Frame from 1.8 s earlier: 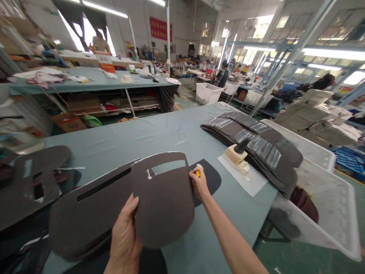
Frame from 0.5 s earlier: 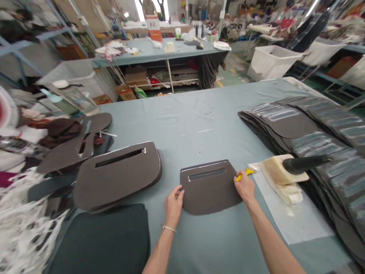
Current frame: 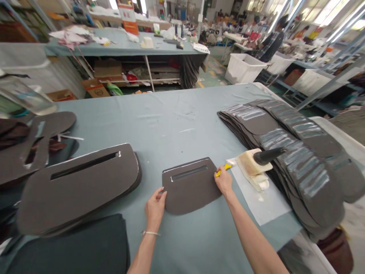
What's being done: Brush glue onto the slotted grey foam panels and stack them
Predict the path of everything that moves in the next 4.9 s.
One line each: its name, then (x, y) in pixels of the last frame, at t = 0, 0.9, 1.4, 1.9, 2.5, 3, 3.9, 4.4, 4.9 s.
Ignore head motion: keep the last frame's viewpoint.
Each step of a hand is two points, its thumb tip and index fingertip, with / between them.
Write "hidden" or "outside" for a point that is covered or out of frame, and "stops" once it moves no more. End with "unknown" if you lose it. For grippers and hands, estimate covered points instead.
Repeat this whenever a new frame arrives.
yellow-handled glue brush: (224, 169) (227, 167) (198, 188) (156, 218) (208, 193) (228, 177) (289, 194) (284, 200) (197, 200)
slotted grey foam panel: (191, 186) (196, 185) (192, 179) (188, 174) stops
dark green fabric piece: (74, 250) (74, 250) outside outside (171, 234) (198, 207) (198, 203) stops
left hand: (166, 192)/(164, 189) (163, 194)/(163, 189) outside/(103, 270) outside (139, 240)/(134, 233) (173, 210)/(171, 200) unknown

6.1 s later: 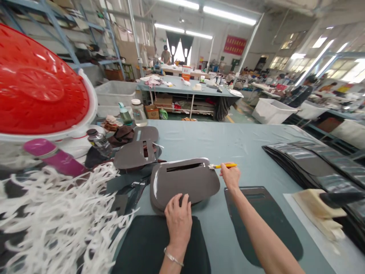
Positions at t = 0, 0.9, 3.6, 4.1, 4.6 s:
yellow-handled glue brush: (224, 166) (234, 189) (301, 224) (320, 230) (305, 222)
slotted grey foam panel: (185, 183) (185, 183) (242, 233) (267, 245) (265, 239)
left hand: (189, 206)/(190, 198) (175, 196)/(176, 186) (253, 231)/(253, 220) (261, 233)/(253, 233) (255, 236)/(243, 233)
right hand: (225, 164)/(223, 166) (230, 187)/(230, 188) (296, 222)/(290, 223) (306, 228)/(309, 230) (297, 223)/(298, 223)

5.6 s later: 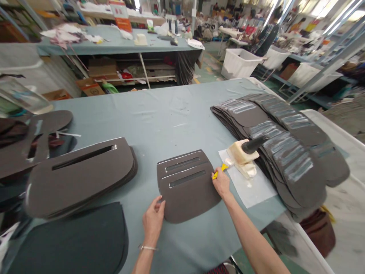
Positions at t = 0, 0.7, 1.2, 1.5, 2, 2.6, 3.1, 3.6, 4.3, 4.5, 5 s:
yellow-handled glue brush: (221, 170) (221, 167) (216, 161) (211, 149) (199, 127) (170, 167) (169, 180) (204, 145) (180, 141) (170, 139) outside
slotted grey foam panel: (190, 193) (191, 192) (193, 194) (187, 178) (179, 151) (176, 144) stops
dark green fabric piece: (71, 244) (71, 244) (71, 244) (71, 244) (71, 244) (68, 251) (140, 222) (179, 170) (175, 165) stops
left hand: (164, 202)/(161, 197) (162, 201)/(161, 196) (163, 183)/(157, 181) (159, 169)/(152, 163) (155, 145)/(147, 141) (117, 233)/(118, 233) (113, 235)/(99, 239) (157, 174)/(151, 171) (153, 170)/(152, 166) (114, 182)/(115, 175) (66, 200)/(59, 192)
right hand: (214, 174)/(216, 173) (214, 173)/(216, 171) (208, 167)/(210, 164) (203, 156)/(204, 154) (192, 134)/(194, 133) (160, 180)/(167, 178) (168, 193)/(165, 194) (198, 152)/(197, 151) unknown

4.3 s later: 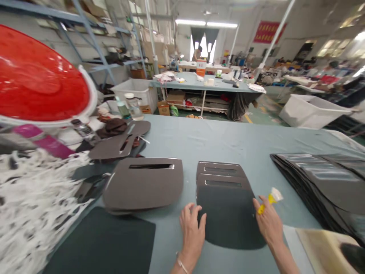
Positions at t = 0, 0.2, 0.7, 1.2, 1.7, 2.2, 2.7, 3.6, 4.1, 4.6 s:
yellow-handled glue brush: (242, 194) (234, 189) (88, 191) (161, 155) (193, 191) (120, 162) (180, 187) (162, 205) (160, 173) (167, 169)
left hand: (200, 214)/(200, 208) (167, 213)/(170, 205) (127, 209)/(127, 198) (126, 207)/(127, 194) (126, 208)/(128, 195) (121, 207)/(123, 194) (123, 207)/(125, 193) (111, 195)/(118, 184) (115, 199)/(118, 185) (115, 199)/(119, 185)

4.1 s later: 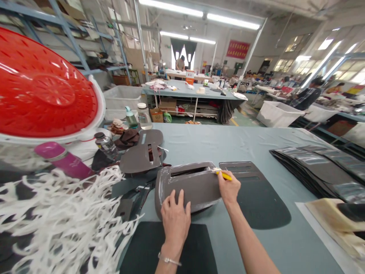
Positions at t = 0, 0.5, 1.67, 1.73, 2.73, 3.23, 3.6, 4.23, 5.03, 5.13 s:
yellow-handled glue brush: (221, 174) (221, 170) (291, 200) (296, 202) (289, 189) (289, 189) (289, 189) (289, 189) (295, 201) (280, 212)
slotted grey foam panel: (189, 189) (190, 188) (263, 221) (269, 224) (262, 206) (264, 205) (264, 204) (266, 205) (275, 201) (275, 201)
dark green fabric piece: (160, 250) (160, 250) (160, 250) (160, 250) (160, 250) (160, 250) (160, 250) (160, 250) outside outside
left hand: (186, 203)/(183, 191) (186, 203)/(183, 191) (276, 210)/(271, 205) (274, 210)/(269, 205) (244, 202)/(237, 194) (244, 204)/(239, 196) (244, 204)/(239, 196) (245, 203)/(239, 197) (223, 272)/(216, 266) (228, 273)/(222, 271)
right hand: (216, 172)/(215, 172) (219, 169)/(217, 169) (289, 196)/(282, 196) (294, 200)/(288, 200) (282, 193)/(283, 190) (283, 194)/(283, 190) (282, 193)/(284, 190) (284, 193)/(284, 191) (284, 207)/(286, 206) (274, 221)/(276, 221)

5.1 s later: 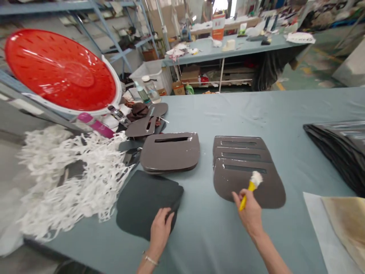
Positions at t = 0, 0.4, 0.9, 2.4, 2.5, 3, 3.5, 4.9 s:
yellow-handled glue brush: (250, 190) (211, 202) (255, 201) (329, 270) outside outside outside outside
dark green fabric piece: (148, 204) (178, 218) (205, 214) (242, 198) stops
left hand: (173, 214)/(173, 212) (169, 209)/(160, 203) (183, 205)/(178, 198) (286, 236)/(277, 232) (290, 244)/(284, 242) outside/(313, 273) outside outside
right hand: (236, 195)/(241, 196) (205, 211)/(202, 210) (247, 208)/(243, 206) outside/(323, 270) outside outside outside outside

